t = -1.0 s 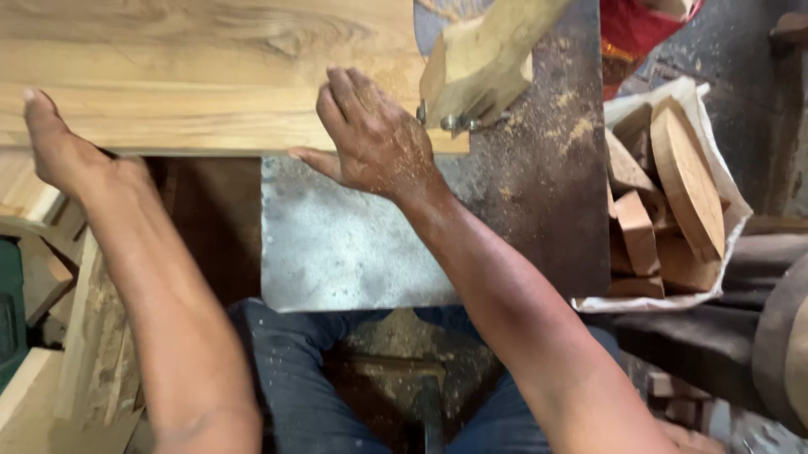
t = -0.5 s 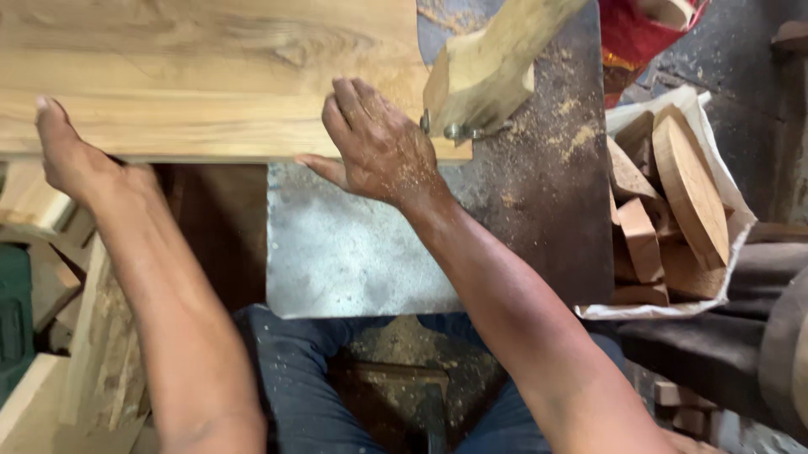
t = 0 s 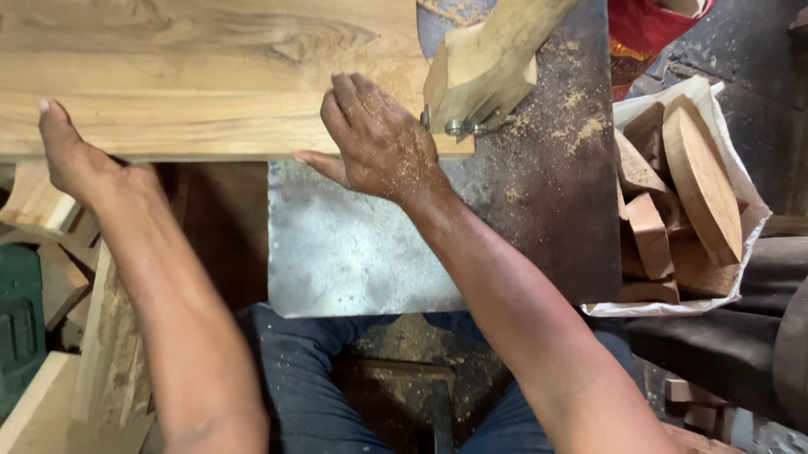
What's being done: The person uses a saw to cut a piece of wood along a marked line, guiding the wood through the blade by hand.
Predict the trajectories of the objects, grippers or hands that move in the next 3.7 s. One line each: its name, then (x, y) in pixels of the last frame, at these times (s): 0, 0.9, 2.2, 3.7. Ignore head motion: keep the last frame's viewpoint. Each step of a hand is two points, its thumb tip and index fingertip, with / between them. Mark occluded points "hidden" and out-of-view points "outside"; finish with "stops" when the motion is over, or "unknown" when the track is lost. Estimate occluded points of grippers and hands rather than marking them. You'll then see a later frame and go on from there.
wide wooden plank: (207, 74) (206, 73) (208, 61) (177, 85)
left hand: (40, 107)/(63, 85) (37, 103)/(60, 85) (41, 100)/(61, 77) (46, 128)/(56, 105)
right hand: (300, 155)/(335, 94) (304, 154)/(337, 92) (306, 153)/(338, 92) (312, 179)/(342, 115)

